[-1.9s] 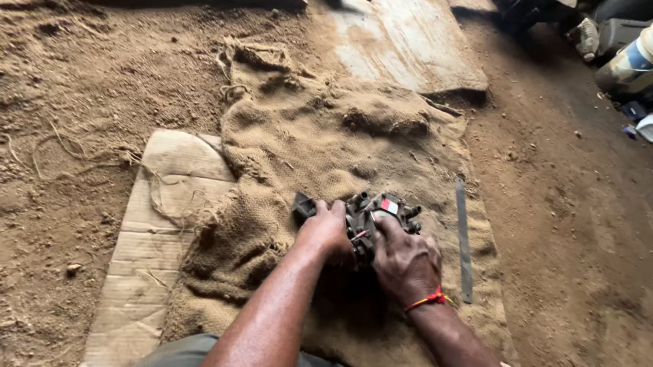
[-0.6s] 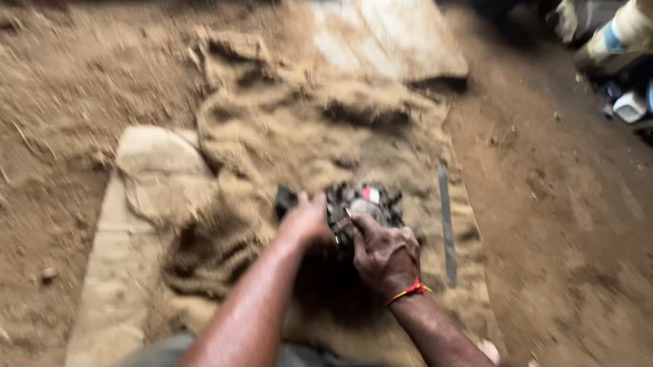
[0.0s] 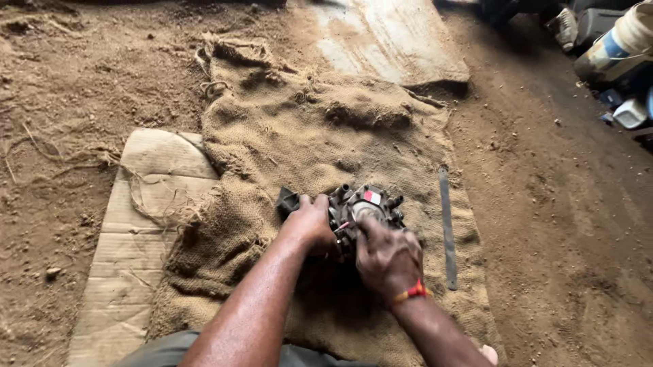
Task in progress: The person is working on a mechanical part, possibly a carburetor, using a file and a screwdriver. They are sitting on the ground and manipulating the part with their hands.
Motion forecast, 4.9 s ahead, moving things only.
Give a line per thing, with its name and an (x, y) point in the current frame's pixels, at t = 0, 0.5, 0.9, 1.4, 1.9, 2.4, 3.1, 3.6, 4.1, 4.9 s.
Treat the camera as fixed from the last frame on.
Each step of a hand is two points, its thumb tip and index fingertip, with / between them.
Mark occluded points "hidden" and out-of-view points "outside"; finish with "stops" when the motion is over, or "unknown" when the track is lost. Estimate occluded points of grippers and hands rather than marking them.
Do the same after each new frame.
round metal carburetor-like part: (352, 217) (357, 224) (354, 230) (361, 230) (364, 230) (364, 228) (365, 225) (365, 230) (363, 224) (360, 225)
small screwdriver: (356, 224) (359, 235) (365, 223) (397, 238) (396, 239) (392, 245) (378, 244) (368, 247) (364, 237) (376, 225)
right hand: (362, 234)/(362, 229) (360, 243)/(360, 238) (364, 225)/(367, 225) (403, 249)/(404, 243) (394, 245)/(396, 237) (392, 259)/(391, 248) (381, 262)/(378, 249) (364, 250)/(362, 241) (365, 250)/(368, 250) (383, 241)/(380, 237)

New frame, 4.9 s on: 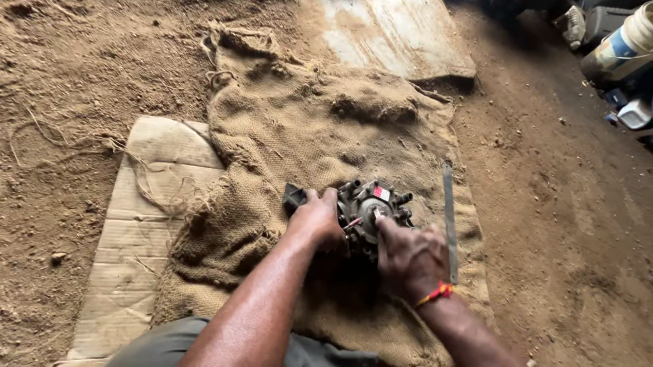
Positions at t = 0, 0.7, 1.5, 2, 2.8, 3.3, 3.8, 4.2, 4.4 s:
small screwdriver: (380, 217) (381, 233) (394, 236) (408, 207) (409, 207) (387, 242) (399, 204) (410, 209) (398, 195)
right hand: (386, 233)/(383, 228) (382, 248)/(379, 235) (402, 247)/(396, 242) (416, 205)/(413, 207) (411, 198)/(414, 199) (401, 235)/(402, 232) (402, 203)/(403, 204) (417, 210)/(412, 213) (400, 192)/(405, 188)

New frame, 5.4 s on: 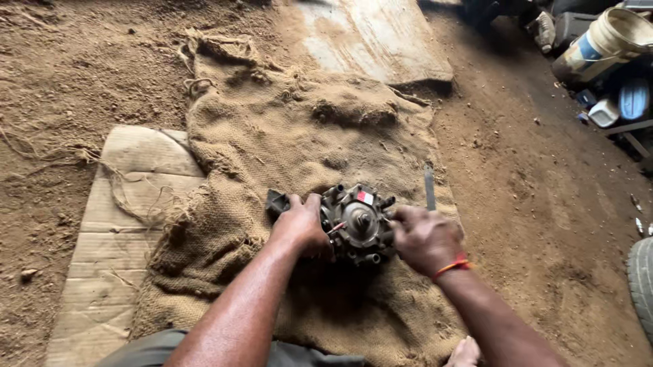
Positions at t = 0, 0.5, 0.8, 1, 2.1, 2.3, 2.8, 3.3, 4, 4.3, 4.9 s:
long flat steel blade: (430, 191) (430, 191) (430, 191) (430, 191) (430, 191) (430, 191) (430, 191) (430, 191) (427, 210) (493, 168) (469, 216)
small screwdriver: (391, 222) (385, 225) (404, 224) (394, 219) (390, 245) (389, 252) (392, 259) hidden hidden hidden hidden
left hand: (331, 255)/(314, 199) (332, 257)/(316, 200) (331, 256)/(316, 203) (334, 245)/(318, 202) (333, 250)/(320, 201) (331, 253)/(322, 199) (347, 249)/(323, 200) (342, 258)/(319, 202) (340, 260)/(320, 203) (340, 261)/(318, 205) (351, 248)/(329, 205)
right hand: (400, 222)/(400, 225) (393, 225)/(394, 226) (405, 226)/(406, 225) (395, 234)/(400, 228) (391, 251)/(398, 243) (392, 260)/(396, 259) (398, 271)/(402, 269) (429, 259)/(426, 257) (429, 251)/(438, 249) (452, 214)/(465, 199) (416, 226)/(414, 221)

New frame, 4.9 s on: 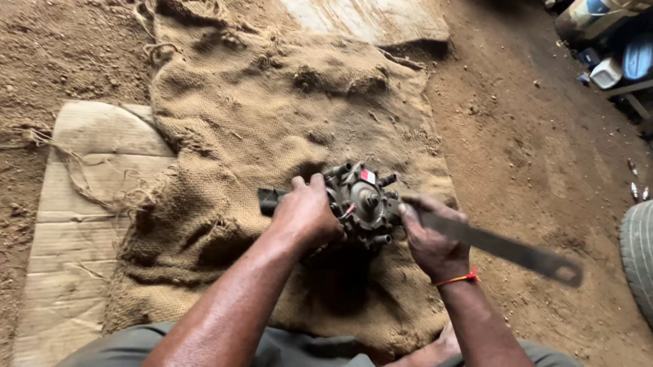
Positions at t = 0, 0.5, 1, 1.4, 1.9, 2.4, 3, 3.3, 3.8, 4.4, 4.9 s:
long flat steel blade: (488, 243) hidden hidden hidden hidden hidden hidden outside outside (625, 238) (553, 239)
left hand: (339, 233)/(315, 186) (343, 237)/(316, 187) (344, 239)/(318, 190) (342, 237)/(317, 192) (343, 239)/(316, 192) (341, 244)/(315, 194) (337, 245)/(309, 193) (334, 241)/(308, 192) (316, 261)/(283, 214) (302, 258)/(299, 227) (329, 263)/(304, 217)
right hand: (408, 208)/(407, 203) (405, 217)/(404, 208) (401, 222)/(400, 213) (406, 223)/(406, 215) (409, 227)/(409, 219) (409, 226)/(407, 221) (401, 230)/(398, 228) (398, 224)/(397, 217) (418, 206)/(413, 202) (388, 221)/(388, 213) (370, 223)/(368, 212)

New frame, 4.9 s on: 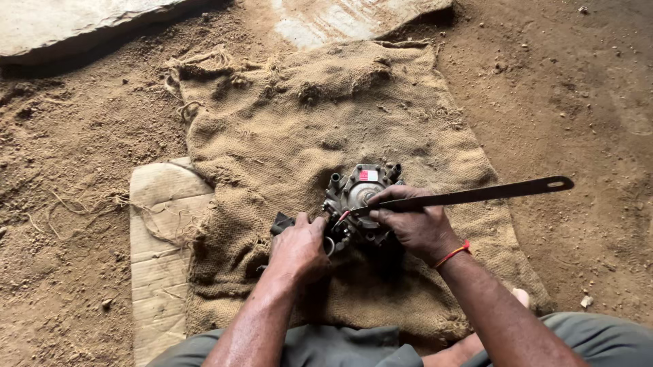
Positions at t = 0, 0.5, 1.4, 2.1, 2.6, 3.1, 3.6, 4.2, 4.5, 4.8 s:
long flat steel blade: (464, 197) (465, 187) (479, 188) (466, 204) (476, 191) (464, 215) (429, 236) (405, 272) (403, 247) (537, 121)
left hand: (349, 259)/(324, 222) (343, 252)/(324, 225) (355, 254)/(327, 223) (330, 251)/(322, 218) (349, 257)/(323, 227) (344, 256)/(320, 227) (338, 256)/(320, 226) (327, 253)/(319, 223) stops
right hand: (372, 215)/(368, 205) (380, 214)/(375, 205) (379, 212)/(376, 205) (381, 210)/(378, 201) (380, 206)/(376, 198) (370, 203)/(366, 193) (361, 200)/(358, 193) (357, 206)/(357, 197) (350, 196)/(350, 191) (439, 195)/(439, 200)

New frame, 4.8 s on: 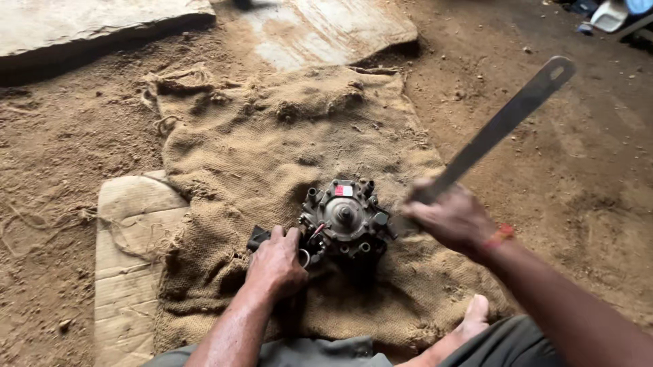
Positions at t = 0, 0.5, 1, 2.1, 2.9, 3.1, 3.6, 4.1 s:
long flat steel blade: (486, 142) (456, 167) (501, 160) (499, 183) (497, 160) (490, 163) (456, 163) (408, 203)
left hand: (299, 269)/(295, 239) (332, 272)/(297, 239) (315, 265)/(302, 235) (302, 216)/(323, 232) (305, 226)/(265, 226) (315, 269)/(279, 238) (323, 254)/(294, 237) (296, 247)/(294, 238)
right hand: (406, 208)/(406, 213) (416, 218)/(424, 219) (425, 195)/(426, 198) (438, 195)/(434, 200) (410, 207)/(413, 209) (409, 208)/(411, 208) (409, 210)/(410, 215) (385, 253)/(371, 250)

